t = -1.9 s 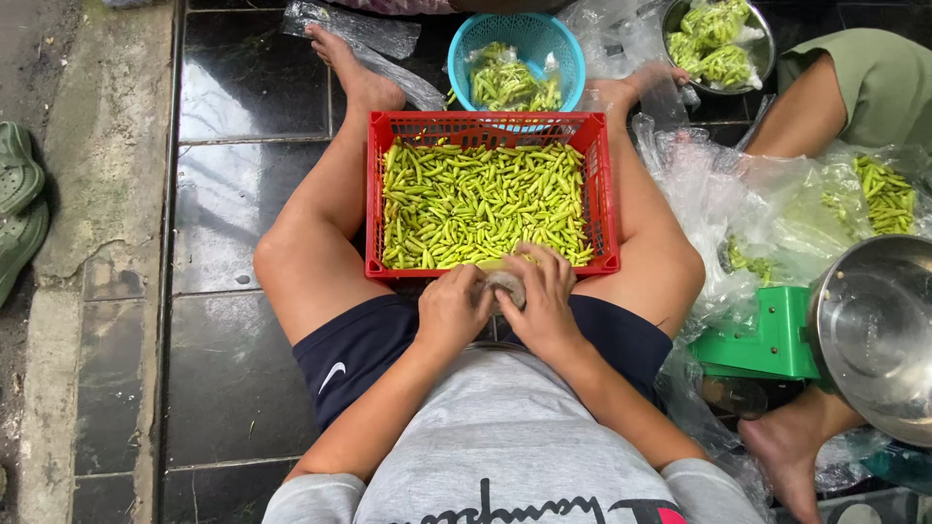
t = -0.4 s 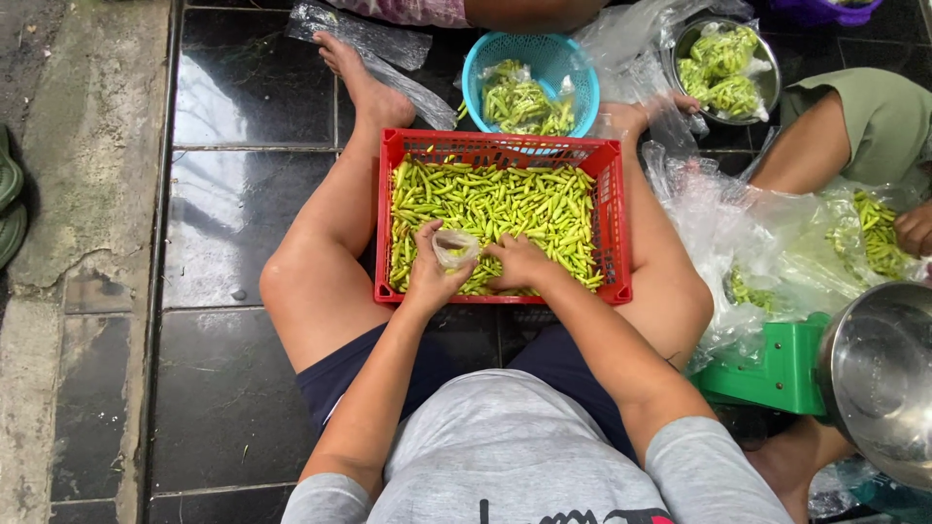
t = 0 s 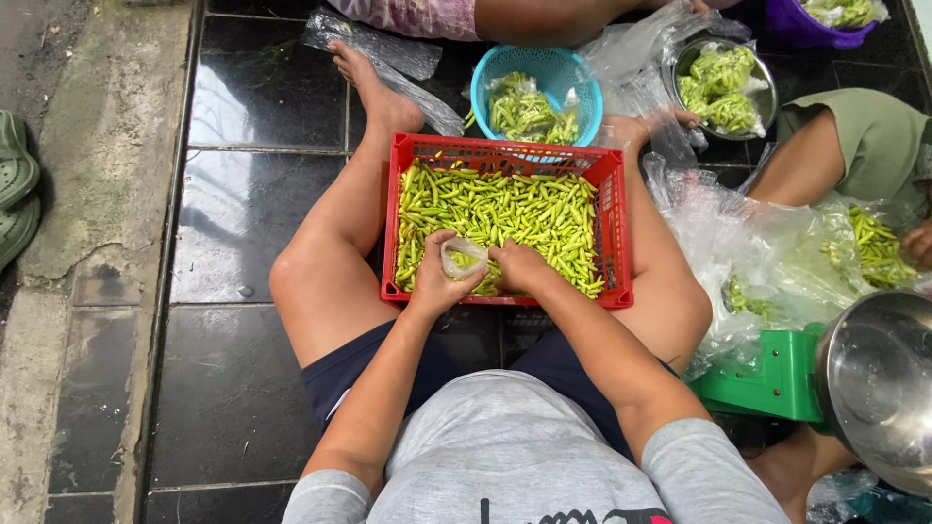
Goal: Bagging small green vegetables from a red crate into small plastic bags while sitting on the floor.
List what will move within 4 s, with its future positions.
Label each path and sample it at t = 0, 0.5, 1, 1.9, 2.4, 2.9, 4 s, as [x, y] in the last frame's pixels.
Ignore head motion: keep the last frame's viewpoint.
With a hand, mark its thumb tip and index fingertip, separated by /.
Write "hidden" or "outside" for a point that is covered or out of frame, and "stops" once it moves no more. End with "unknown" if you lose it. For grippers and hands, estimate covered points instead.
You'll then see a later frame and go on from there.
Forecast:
left hand: [488, 273]/[454, 232] [488, 270]/[455, 228] [486, 268]/[452, 227] [482, 270]/[440, 222] [481, 266]/[440, 220] [482, 265]/[444, 221] [486, 282]/[467, 246]
right hand: [492, 282]/[488, 256] [513, 247]/[501, 229] [482, 267]/[463, 253] [461, 266]/[447, 266] [468, 244]/[462, 226] [468, 246]/[462, 241] [495, 285]/[495, 271]

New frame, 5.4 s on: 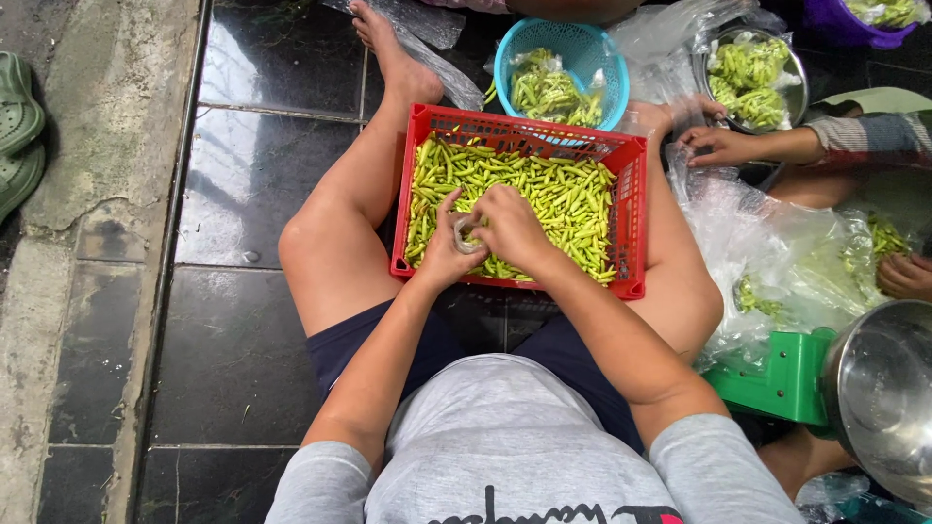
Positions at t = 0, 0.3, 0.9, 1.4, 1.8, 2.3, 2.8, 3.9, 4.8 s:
small clear plastic bag: [467, 236] [469, 235] [477, 230] [484, 223] [495, 233] [494, 233] [488, 232] [483, 224] [491, 212]
left hand: [491, 253]/[460, 192] [495, 253]/[446, 185] [499, 253]/[486, 217] [498, 248]/[482, 231] [492, 242]/[492, 236] [492, 251]/[488, 226] [496, 260]/[487, 226] [488, 246]/[477, 220] [490, 245]/[476, 222]
right hand: [475, 238]/[477, 224] [478, 235]/[481, 215] [479, 236]/[481, 196] [484, 254]/[489, 212] [498, 214]/[493, 210] [516, 234]/[488, 228] [503, 250]/[485, 228] [511, 241]/[521, 198] [547, 228]/[534, 210]

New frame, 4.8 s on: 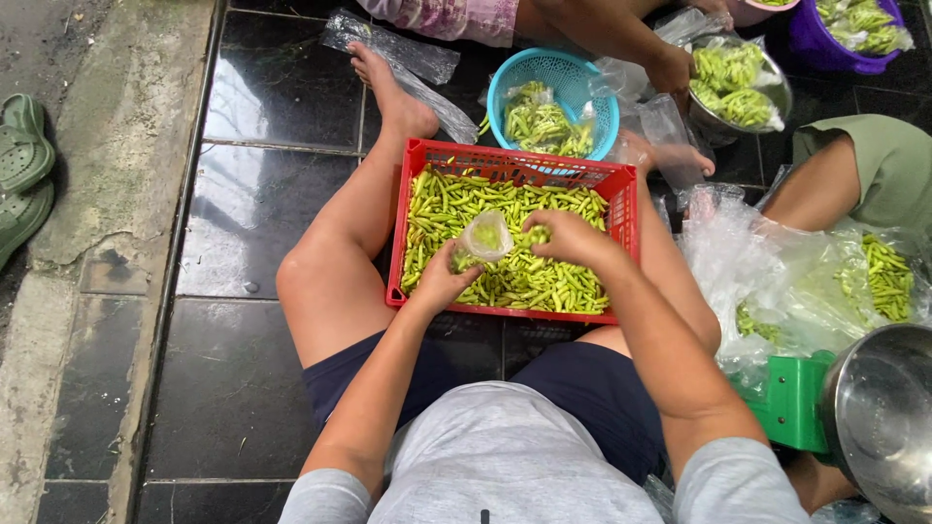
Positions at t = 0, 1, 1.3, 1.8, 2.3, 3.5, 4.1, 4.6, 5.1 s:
handful of small green vegetables: [537, 234] [480, 239] [476, 242] [477, 235] hidden hidden hidden hidden hidden
right hand: [538, 255]/[525, 238] [496, 253]/[467, 227] [496, 241]/[456, 221] [499, 242]/[472, 227] [515, 227]/[506, 217] [499, 276]/[495, 267] [494, 247]/[480, 235] [503, 256]/[480, 245] [497, 258]/[478, 231]

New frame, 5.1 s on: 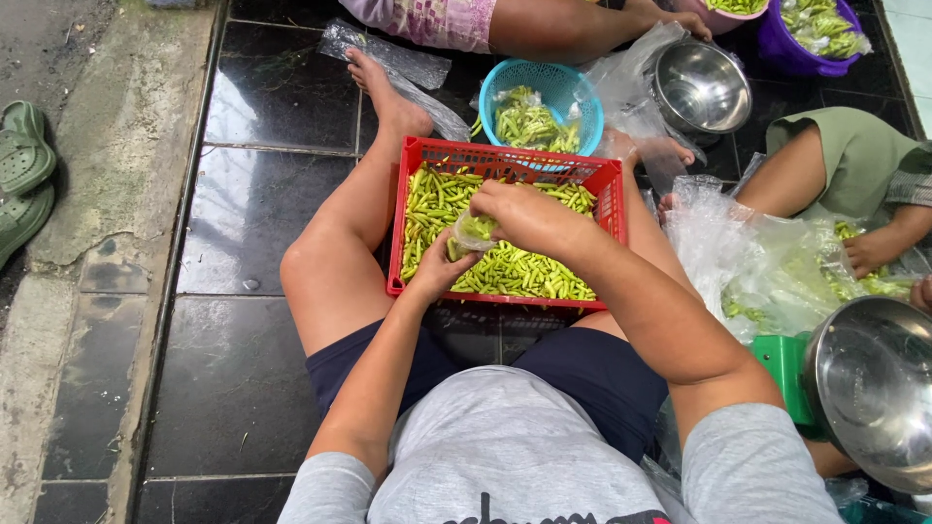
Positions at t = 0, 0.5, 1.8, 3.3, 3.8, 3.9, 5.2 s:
small clear plastic bag: [470, 234] [470, 240] [502, 302] [540, 278] [527, 283] [523, 277] [530, 322]
left hand: [484, 255]/[470, 233] [483, 259]/[468, 230] [502, 311]/[501, 299] [528, 335]/[506, 275] [494, 269]/[523, 293] [493, 261]/[528, 282] [529, 331]/[514, 273]
right hand: [496, 239]/[477, 214] [489, 275]/[450, 214] [529, 248]/[516, 244] [530, 267]/[510, 282] [514, 290]/[500, 314] [515, 307]/[500, 329] [520, 297]/[513, 304]

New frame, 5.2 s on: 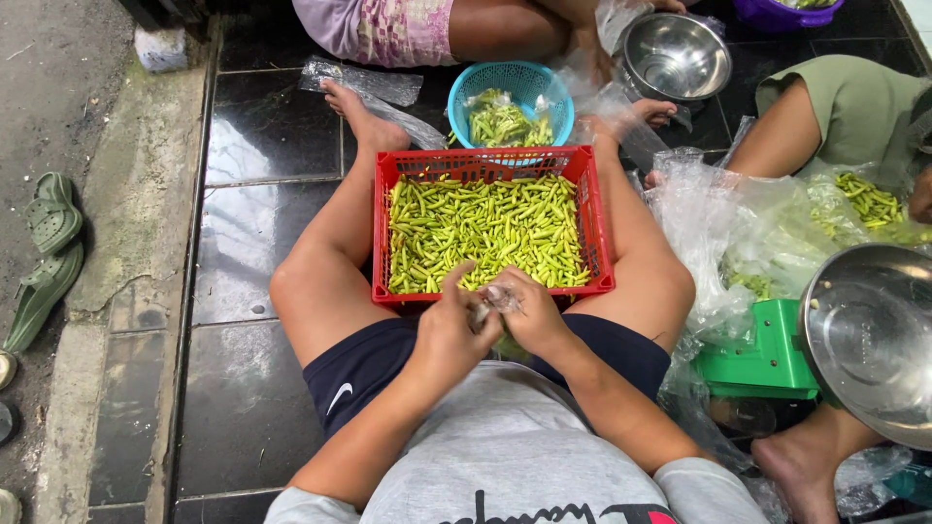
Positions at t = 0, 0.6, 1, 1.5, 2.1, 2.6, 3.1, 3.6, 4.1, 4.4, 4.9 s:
small clear plastic bag: [498, 313] [486, 305] [489, 307] [501, 327] [510, 337] [504, 324] [519, 251] [498, 107] [485, 111] stops
small clear plastic bag: hidden hidden hidden hidden hidden hidden hidden [688, 200] [578, 199] [532, 220] [507, 261]
left hand: [496, 322]/[473, 267] [470, 309]/[429, 241] [482, 316]/[482, 267] [499, 320]/[492, 298] [493, 319]/[497, 310] [503, 328]/[501, 316] [502, 218]/[501, 204] [485, 106]/[472, 93] [560, 227]/[553, 194] [528, 255]/[521, 250] [508, 299]/[498, 288]
right hand: [488, 290]/[484, 298] [497, 314]/[479, 295] [476, 315]/[479, 270] [492, 299]/[501, 297] [505, 308]/[505, 298] [509, 334]/[495, 296] [635, 220]/[650, 206] [669, 219]/[676, 219] [584, 209]/[578, 204] [536, 282]/[562, 223] [537, 283]/[532, 274]

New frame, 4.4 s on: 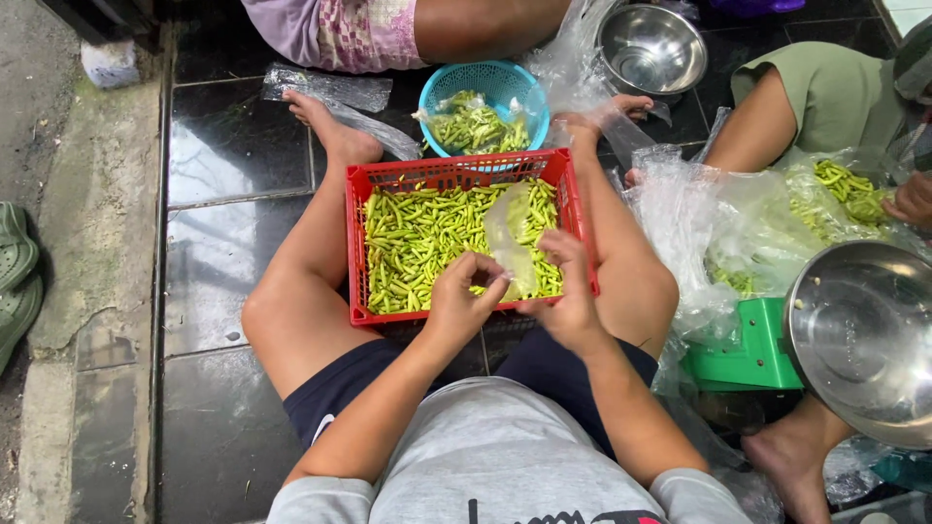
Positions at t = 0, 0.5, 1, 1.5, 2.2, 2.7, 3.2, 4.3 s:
small clear plastic bag: [510, 240] [487, 279] [478, 274] [484, 313] [490, 266] [473, 304] [497, 309] [499, 310]
left hand: [508, 276]/[500, 272] [491, 317]/[480, 306] [487, 330]/[488, 314] [486, 325]/[485, 296] [480, 326]/[484, 302] [485, 326]/[486, 325] [515, 350]/[505, 329] [494, 329]/[498, 314]
right hand: [516, 311]/[540, 245] [520, 301]/[514, 292] [501, 322]/[501, 298] [513, 312]/[506, 306] [501, 324]/[506, 305] [505, 327]/[500, 319] [516, 313]/[513, 291] [527, 313]/[520, 284]

